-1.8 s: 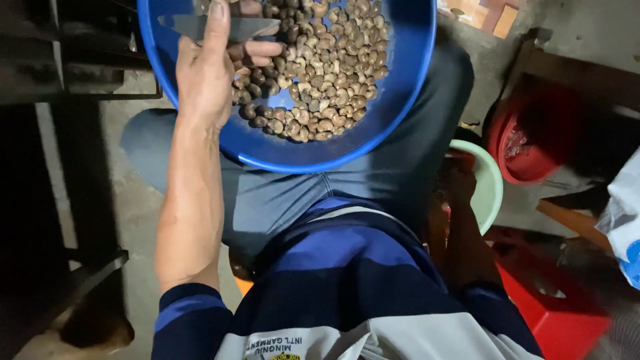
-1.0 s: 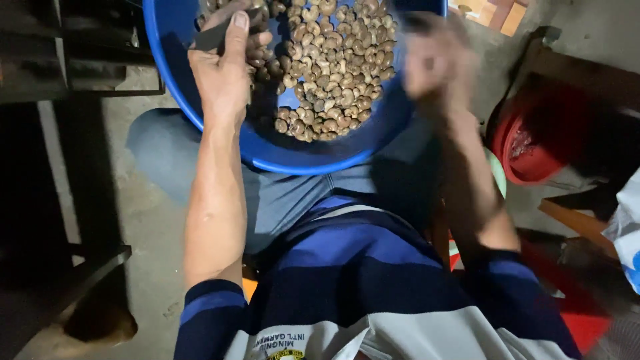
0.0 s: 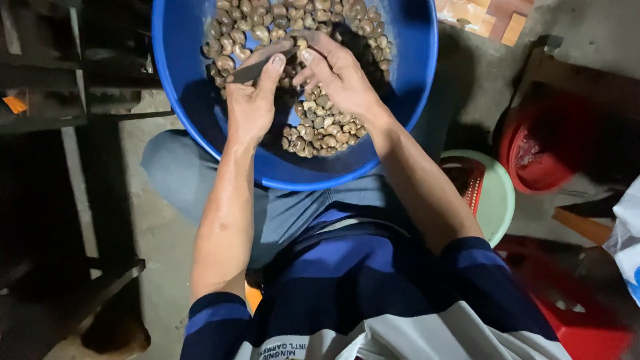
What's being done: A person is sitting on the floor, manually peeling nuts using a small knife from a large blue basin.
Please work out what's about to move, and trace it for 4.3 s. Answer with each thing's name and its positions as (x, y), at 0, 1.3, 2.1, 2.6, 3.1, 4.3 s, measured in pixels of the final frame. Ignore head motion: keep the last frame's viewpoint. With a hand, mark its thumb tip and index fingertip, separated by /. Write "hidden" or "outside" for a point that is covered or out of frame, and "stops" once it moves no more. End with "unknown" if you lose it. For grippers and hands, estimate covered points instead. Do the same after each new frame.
right hand: (306, 57)/(295, 37) (305, 63)/(313, 49) (308, 62)/(310, 39) (306, 62)/(306, 31) (310, 61)/(307, 30) (306, 69)/(310, 37)

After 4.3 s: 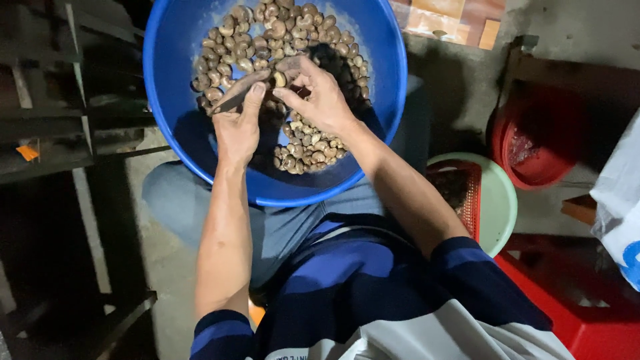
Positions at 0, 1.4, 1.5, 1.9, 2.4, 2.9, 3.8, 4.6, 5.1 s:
small dark knife: (238, 98) hidden hidden hidden hidden (224, 99) (234, 103) (229, 106) (244, 109)
left hand: (263, 91)/(267, 80) (202, 88)/(220, 91) (202, 91)/(218, 88) (213, 93)/(219, 91) (227, 89)/(239, 85) (245, 92)/(251, 82) (259, 98)/(261, 85) (254, 96)/(256, 82) (266, 101)/(268, 88)
right hand: (280, 96)/(280, 68) (445, 186)/(449, 182) (444, 185)/(447, 179) (379, 100)/(379, 88) (280, 128)/(277, 115) (285, 88)/(282, 75) (275, 95)/(278, 72) (280, 92)/(279, 70) (280, 100)/(269, 67)

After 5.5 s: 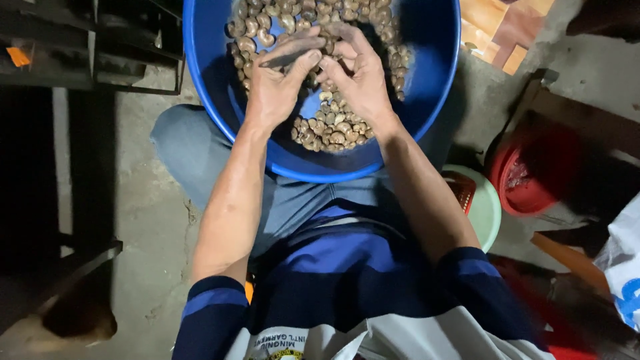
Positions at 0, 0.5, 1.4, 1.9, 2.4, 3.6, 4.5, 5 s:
small dark knife: (288, 59) (282, 54) (282, 53) (280, 54) (281, 55) (282, 56) (280, 51) (255, 44)
left hand: (316, 58)/(321, 46) (312, 53)/(317, 42) (314, 56)/(318, 45) (311, 55)/(317, 43) (311, 57)/(318, 46) (313, 56)/(317, 46) (308, 49)/(314, 38) (278, 36)/(277, 26)
right hand: (326, 66)/(331, 27) (319, 66)/(334, 30) (317, 69)/(332, 32) (315, 70)/(334, 36) (318, 66)/(337, 31) (326, 64)/(335, 25) (326, 68)/(335, 36) outside

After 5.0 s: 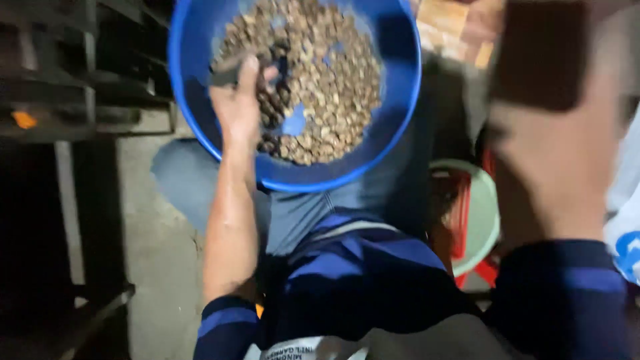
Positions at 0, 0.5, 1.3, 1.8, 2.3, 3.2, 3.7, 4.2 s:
small dark knife: (232, 74) hidden hidden (177, 74) (217, 79) (249, 83) stops
cashew nut: hidden hidden hidden hidden hidden (291, 61) (291, 70) (286, 77)
left hand: (251, 64)/(251, 55) (238, 73)/(246, 80) (173, 64)/(197, 68) (205, 60)/(207, 46) (245, 71)/(246, 62) (274, 79)/(277, 66) (274, 79)/(277, 66) (269, 78)/(272, 67)
right hand: outside (464, 142)/(495, 134) (438, 71)/(434, 68) (275, 77)/(266, 59) (292, 68)/(286, 56) (295, 77)/(290, 47) (294, 84)/(285, 50) (286, 94)/(284, 63)

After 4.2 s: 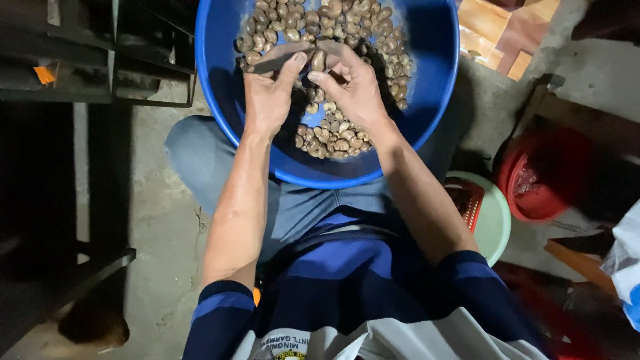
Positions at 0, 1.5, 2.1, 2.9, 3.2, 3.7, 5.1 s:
small dark knife: (276, 63) (287, 73) (191, 47) (220, 58) (238, 62) (264, 61) (293, 69)
cashew nut: (318, 61) (329, 53) hidden hidden hidden hidden hidden
cashew nut: hidden hidden hidden hidden hidden (317, 52) (336, 53)
left hand: (301, 61)/(305, 50) (317, 71)/(323, 60) (218, 32)/(211, 22) (246, 44)/(251, 44) (260, 46)/(264, 30) (287, 42)/(291, 35) (317, 59)/(324, 47)
right hand: (316, 80)/(317, 47) (325, 72)/(327, 34) (476, 99)/(492, 85) (415, 82)/(430, 61) (304, 80)/(301, 67) (321, 59)/(324, 37) (333, 64)/(340, 40)

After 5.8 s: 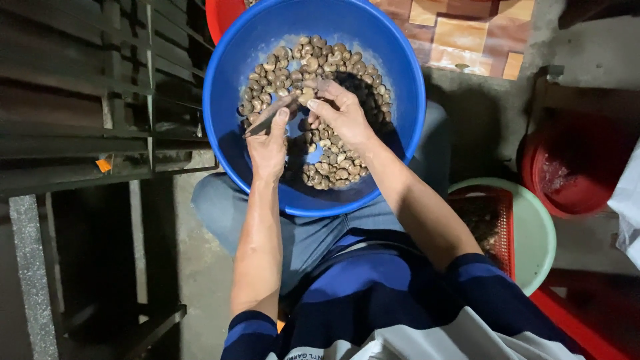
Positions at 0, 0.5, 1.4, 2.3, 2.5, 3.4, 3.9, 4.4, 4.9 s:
small dark knife: (268, 121) (271, 124) (269, 121) (273, 125) (271, 126) (218, 130) (199, 136) (212, 130) (249, 126)
left hand: (286, 112)/(289, 100) (292, 114)/(296, 103) (283, 113)/(289, 101) (293, 115)/(296, 107) (292, 114)/(295, 105) (233, 114)/(237, 101) (209, 116)/(213, 101) (223, 111)/(223, 97) (262, 114)/(268, 109)
right hand: (310, 102)/(308, 82) (309, 108)/(305, 87) (309, 106)/(306, 91) (306, 114)/(298, 94) (304, 115)/(297, 90) (479, 203)/(479, 195) (436, 118)/(430, 97) (270, 152)/(256, 139) (309, 124)/(306, 114)

